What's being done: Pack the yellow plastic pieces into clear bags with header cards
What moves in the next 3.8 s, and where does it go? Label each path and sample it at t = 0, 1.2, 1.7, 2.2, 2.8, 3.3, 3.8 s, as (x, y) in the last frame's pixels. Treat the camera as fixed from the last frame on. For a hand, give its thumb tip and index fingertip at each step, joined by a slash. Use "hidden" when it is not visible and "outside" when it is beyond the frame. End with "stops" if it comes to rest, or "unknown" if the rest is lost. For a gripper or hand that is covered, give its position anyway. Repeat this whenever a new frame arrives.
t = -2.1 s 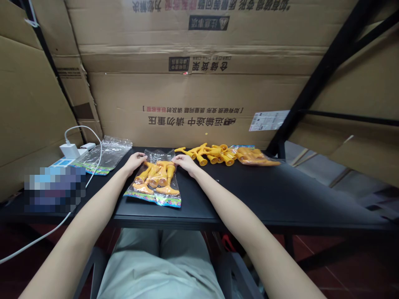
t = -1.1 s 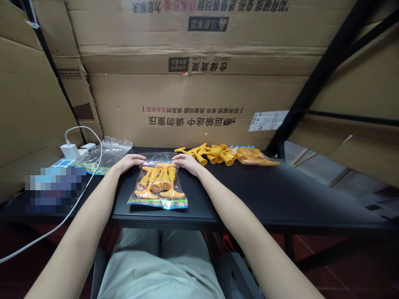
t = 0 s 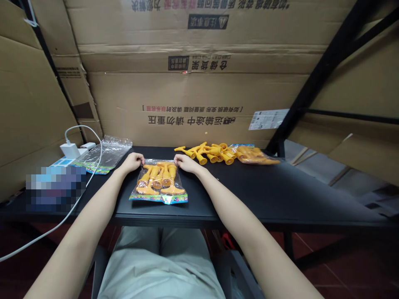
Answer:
left hand: (139, 163)/(144, 165) (144, 159)/(148, 163) (147, 158)/(151, 162) stops
right hand: (179, 163)/(176, 164) (169, 165)/(177, 162) (173, 155)/(175, 157) (176, 151)/(178, 156) (169, 165)/(169, 168) (168, 164)/(168, 167) (166, 167)/(164, 168)

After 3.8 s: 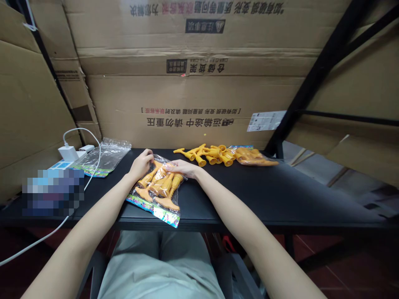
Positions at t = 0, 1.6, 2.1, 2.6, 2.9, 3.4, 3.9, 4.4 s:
clear bag full of yellow pieces: (158, 188) hidden hidden (261, 152) (259, 152) stops
clear bag with colorful header card: (104, 158) (104, 158) (104, 158) (104, 158) (104, 158) (104, 158) (108, 157) (120, 149)
left hand: (148, 160)/(153, 164) (139, 158)/(143, 159) (140, 159)/(144, 159) (140, 159)/(145, 159) (140, 160)/(143, 158) (129, 161)/(125, 157) (127, 163)/(127, 163) (130, 156)/(138, 151)

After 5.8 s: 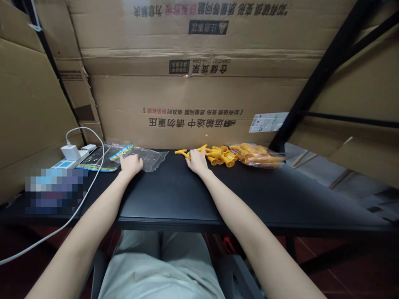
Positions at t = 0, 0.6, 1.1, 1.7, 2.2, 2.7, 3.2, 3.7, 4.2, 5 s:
clear bag with colorful header card: (138, 157) (141, 159) (139, 156) (146, 160) (150, 159) (163, 161) (167, 163) (165, 165) (153, 163) (152, 161)
yellow plastic horn piece: (185, 154) (179, 149) (165, 161) (157, 166) (158, 164) (160, 164) (158, 164) (153, 165) (142, 166) (142, 166)
yellow plastic horn piece: hidden hidden hidden (198, 152) (198, 152) (198, 152) (198, 152) (198, 152) (195, 153) (191, 156)
left hand: (141, 159)/(138, 159) (155, 170)/(151, 172) (152, 162)/(151, 165) (136, 155)/(134, 152) (129, 161)/(131, 154) (148, 163)/(145, 154) (143, 166)/(145, 156) (146, 161)/(142, 156) (132, 158)/(125, 150) (142, 155)/(137, 148)
right hand: (187, 158)/(189, 156) (183, 155)/(183, 150) (173, 165)/(172, 158) (165, 172)/(165, 164) (167, 169)/(166, 162) (169, 169)/(168, 162) (168, 169)/(167, 163) (166, 171)/(164, 163) (189, 154)/(186, 154) (193, 158)/(196, 157)

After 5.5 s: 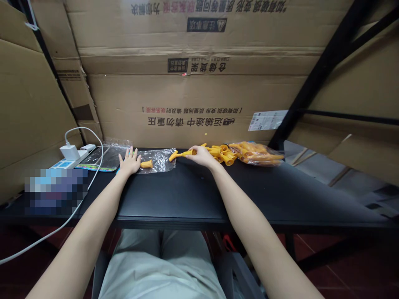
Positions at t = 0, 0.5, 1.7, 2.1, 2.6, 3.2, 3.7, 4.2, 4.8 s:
clear bag with colorful header card: (150, 160) (155, 166) (163, 168) (164, 166) (167, 168) (166, 167) (166, 167) (159, 162) (155, 161)
yellow plastic horn piece: (142, 164) (148, 167) (156, 174) (156, 172) (154, 172) (156, 171) (156, 171) (149, 167) (143, 165)
yellow plastic horn piece: (183, 154) (172, 159) (161, 163) (161, 161) (160, 163) (162, 162) (163, 161) (154, 157) (147, 156)
left hand: (140, 155)/(137, 149) (148, 158)/(146, 151) (145, 151)/(151, 150) (149, 155)/(155, 160) (149, 154)/(155, 160) (156, 162)/(159, 158) (157, 163)/(160, 159) (148, 160)/(150, 156) unknown
right hand: (186, 156)/(187, 153) (174, 162)/(176, 159) (169, 167)/(167, 163) (170, 164)/(170, 162) (165, 178)/(166, 176) (166, 169)/(167, 170) (171, 168)/(168, 166) (181, 156)/(178, 155) (196, 158)/(195, 154)

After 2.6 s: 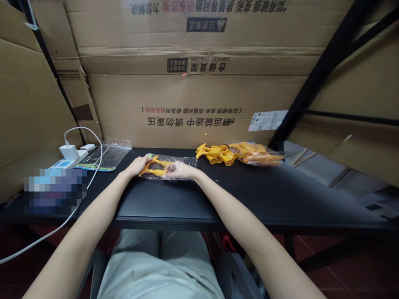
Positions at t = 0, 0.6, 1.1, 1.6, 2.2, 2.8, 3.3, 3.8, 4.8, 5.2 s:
clear bag with colorful header card: (166, 168) (166, 167) (166, 167) (158, 162) (155, 161) (151, 160) (152, 160) (156, 163) stops
yellow plastic horn piece: (153, 172) (155, 171) (156, 171) (149, 167) (143, 165) (143, 165) (143, 165) (146, 166) (147, 170) (149, 170)
yellow plastic horn piece: (160, 163) (161, 162) (162, 161) (153, 157) (147, 156) (147, 156) (147, 156) (150, 157) (149, 162) (151, 162)
yellow plastic horn piece: (206, 151) (206, 151) (206, 151) (206, 151) (206, 151) (203, 151) (186, 151) (175, 160) (171, 158) (166, 159)
left hand: (149, 154)/(154, 160) (155, 162)/(158, 158) (156, 163)/(159, 159) (147, 160)/(149, 156) unknown
right hand: (164, 178)/(165, 176) (166, 169)/(166, 170) (170, 168)/(167, 166) (181, 156)/(177, 156) (195, 159)/(194, 154) (204, 153)/(202, 152) (188, 143)/(189, 147) (181, 151)/(181, 158) (179, 155)/(182, 162) (176, 159)/(177, 163)

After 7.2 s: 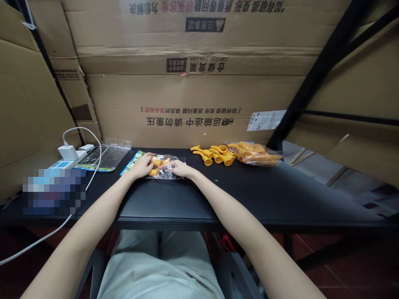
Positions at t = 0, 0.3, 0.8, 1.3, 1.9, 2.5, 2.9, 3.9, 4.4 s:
clear bag with colorful header card: (154, 165) (153, 164) (148, 160) (146, 161) (147, 161) (153, 161) (155, 161) (159, 163) (160, 163)
yellow plastic horn piece: (150, 173) (150, 171) (144, 166) (144, 166) (144, 166) (149, 167) (150, 168) stops
yellow plastic horn piece: (159, 163) (157, 160) (151, 157) (151, 157) (150, 156) (155, 157) stops
yellow plastic horn piece: (201, 150) (201, 150) (201, 150) (190, 154) (192, 149) (175, 160) (169, 159) (161, 164) (162, 163)
left hand: (152, 163)/(152, 166) (151, 161)/(152, 163) (144, 157)/(145, 160) (142, 158)/(144, 160) (138, 155)/(140, 154) (147, 157)/(148, 155) (147, 154)/(149, 154) unknown
right hand: (168, 170)/(159, 171) (169, 168)/(159, 166) (199, 156)/(199, 155) (192, 161)/(187, 155) (192, 153)/(186, 146) (180, 161)/(175, 159) (174, 163)/(172, 159) (175, 166)/(169, 165) (172, 164)/(169, 161)

